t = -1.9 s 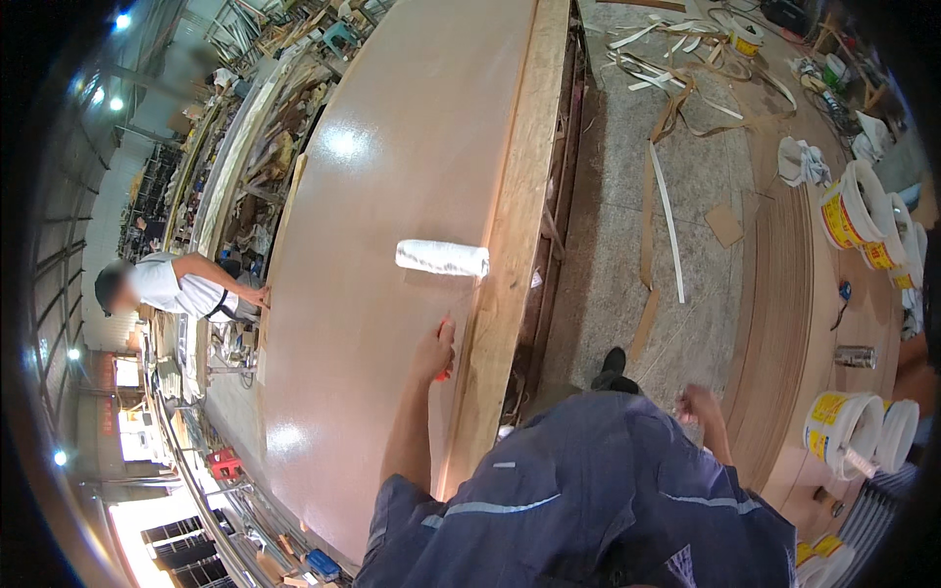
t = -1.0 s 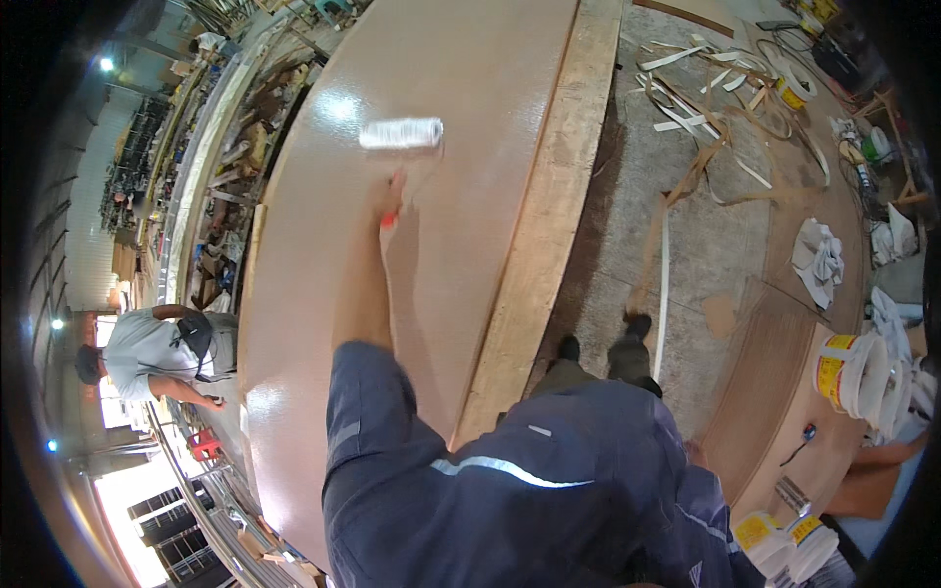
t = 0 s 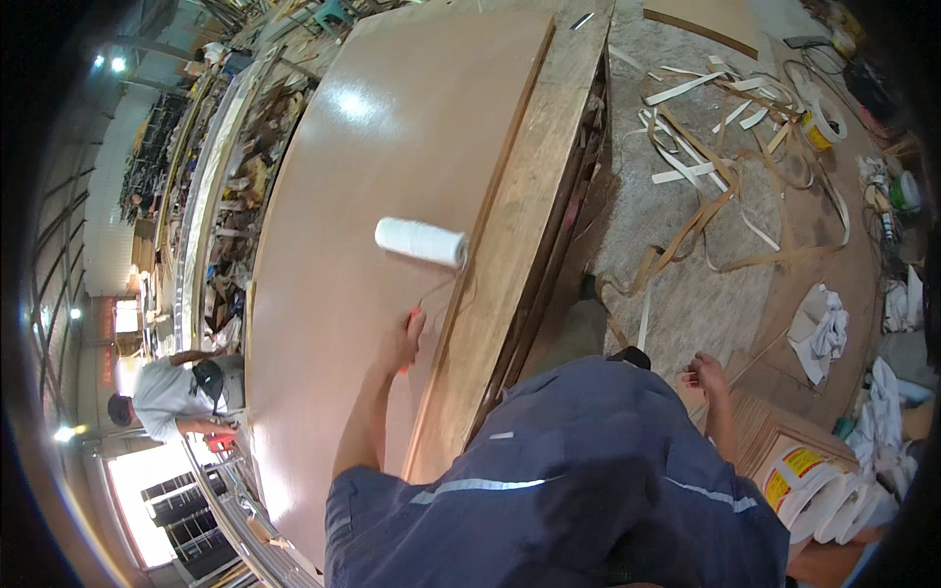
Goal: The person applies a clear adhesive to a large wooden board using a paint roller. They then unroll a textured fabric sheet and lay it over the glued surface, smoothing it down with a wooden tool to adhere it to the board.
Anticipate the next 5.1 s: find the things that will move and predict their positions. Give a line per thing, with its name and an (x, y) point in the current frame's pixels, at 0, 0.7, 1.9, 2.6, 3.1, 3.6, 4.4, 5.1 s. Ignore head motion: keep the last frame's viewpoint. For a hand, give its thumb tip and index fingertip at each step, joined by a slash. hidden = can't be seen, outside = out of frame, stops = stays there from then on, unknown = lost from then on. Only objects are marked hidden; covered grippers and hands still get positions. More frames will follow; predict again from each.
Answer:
white paint roller with red handle: (422, 244) (512, 33) (478, 21) outside (509, 33) (560, 69) hidden hidden
left hand: (422, 314)/(419, 324) (525, 59)/(513, 76) (531, 7)/(545, 13) outside (587, 11)/(583, 16) (581, 5)/(578, 11) (671, 133)/(661, 140) (747, 274)/(750, 272)
right hand: (696, 361)/(692, 360) (737, 319)/(736, 327) (566, 6)/(560, 19) outside (542, 23)/(545, 25) (606, 60)/(608, 60) (662, 62)/(660, 64) (592, 248)/(594, 247)

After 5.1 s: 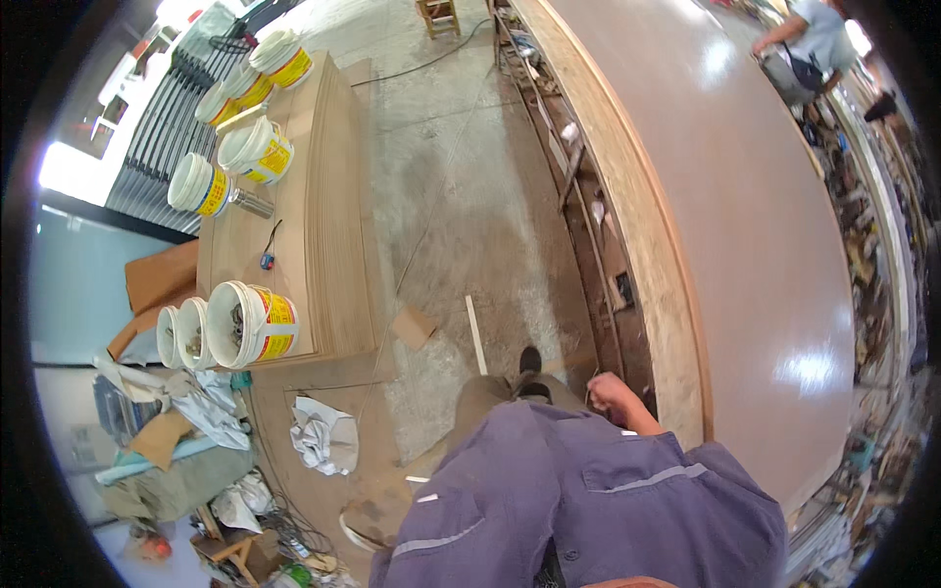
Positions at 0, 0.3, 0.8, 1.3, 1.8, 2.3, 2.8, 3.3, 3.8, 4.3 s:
left hand: (444, 461)/(441, 463) (427, 375)/(428, 378) (383, 160)/(380, 172) (377, 132)/(376, 142) (367, 71)/(365, 77) outside/(403, 4) outside outside/(465, 2) outside outside
right hand: (592, 395)/(590, 397) (551, 252)/(545, 254) (552, 223)/(553, 228) (494, 63)/(496, 62) (469, 30)/(469, 31) (466, 11)/(467, 16) (453, 1)/(452, 7) outside outside outside

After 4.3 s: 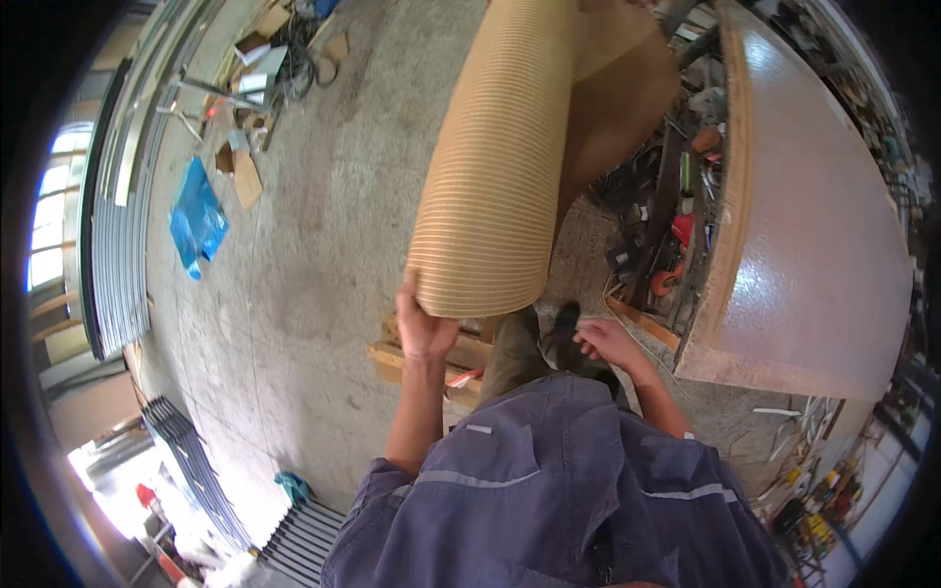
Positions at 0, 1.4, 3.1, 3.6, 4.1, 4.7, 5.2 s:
tan textured fabric sheet: (515, 154) hidden (889, 329) (883, 386) (841, 274) (846, 479) (839, 350)

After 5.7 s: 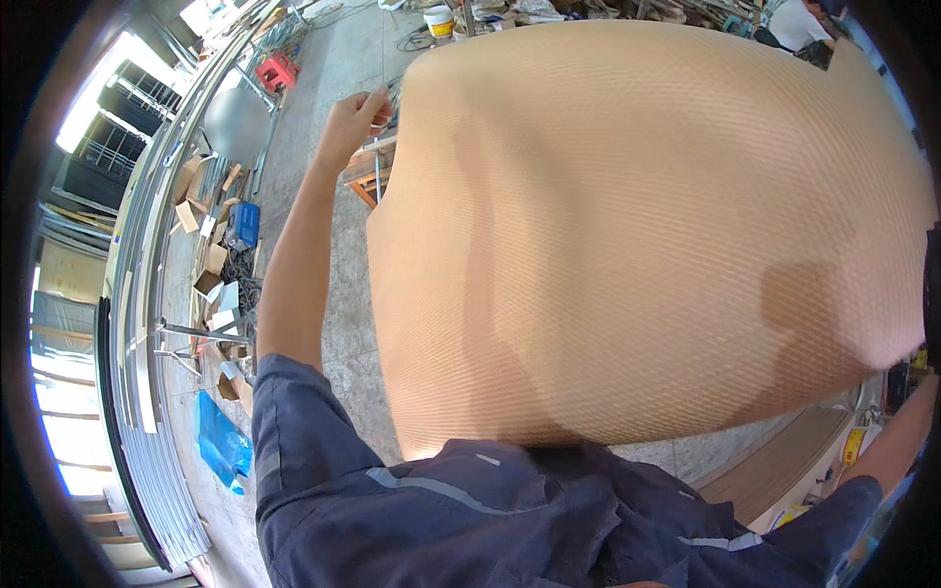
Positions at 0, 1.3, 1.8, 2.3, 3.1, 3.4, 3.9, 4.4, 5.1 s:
tan textured fabric sheet: hidden (613, 147) (665, 139) (665, 143) (669, 140) (663, 142) (635, 160) (603, 177) (607, 176)
left hand: (385, 87)/(388, 109) (452, 41)/(449, 54) outside/(383, 15) (375, 6)/(373, 20) (399, 11)/(400, 23) (402, 7)/(401, 21) (397, 20)/(394, 32) (391, 35)/(387, 48) (390, 47)/(379, 61)

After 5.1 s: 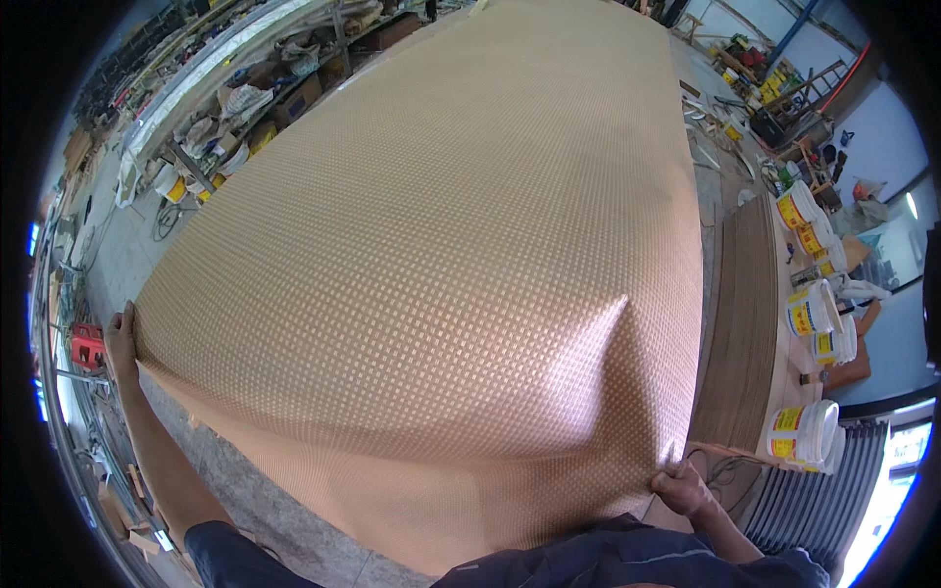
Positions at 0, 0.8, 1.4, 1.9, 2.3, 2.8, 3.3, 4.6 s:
tan textured fabric sheet: (448, 272) (448, 274) (456, 289) (464, 320) (463, 320) (465, 333) (449, 326) (396, 298)
left hand: (126, 302)/(131, 325) (122, 311)/(127, 326) (119, 307)/(120, 312) (147, 325)/(144, 338) (162, 330)/(155, 346) (163, 330)/(157, 342) (160, 355)/(158, 351) (235, 208)/(228, 221)
right hand: (651, 482)/(644, 480) (641, 481)/(634, 485) (631, 478)/(629, 485) (612, 475)/(607, 474) (610, 473)/(608, 475) (654, 395)/(643, 395) (655, 388)/(644, 387) (665, 409)/(653, 407)

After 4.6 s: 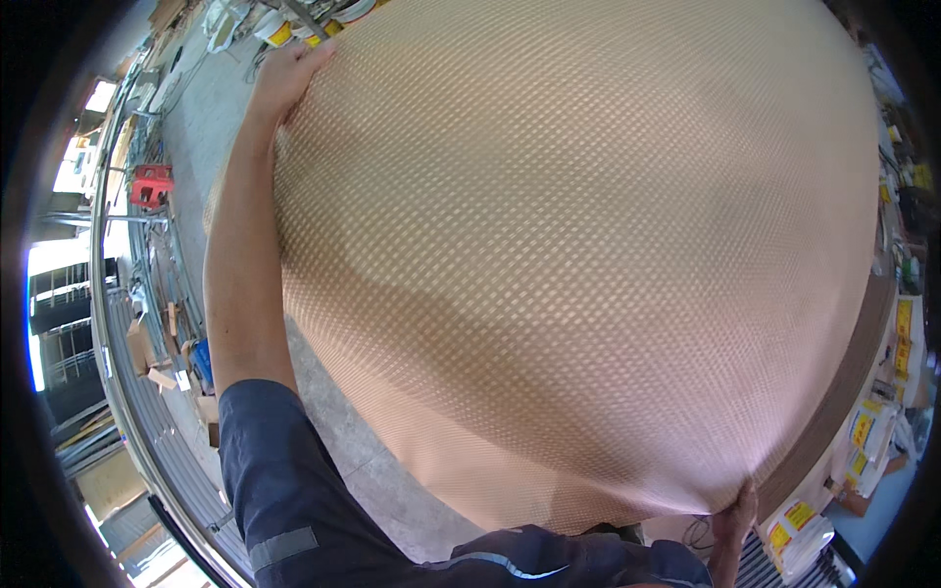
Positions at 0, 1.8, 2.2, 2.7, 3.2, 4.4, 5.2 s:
tan textured fabric sheet: (566, 250) (649, 205) (653, 211) (678, 245) (685, 265) (802, 298) (802, 298)
left hand: (330, 48)/(318, 66) (337, 79)/(328, 97) (337, 78)/(330, 90) (328, 79)/(324, 92) (320, 82)/(305, 84) (760, 399)/(776, 359) (812, 286)/(809, 252)
right hand: (752, 485)/(742, 471) (722, 479)/(721, 470) (730, 478)/(725, 464) (724, 480)/(713, 486) (722, 481)/(708, 489) (735, 510)/(729, 511) (795, 444)/(788, 444)

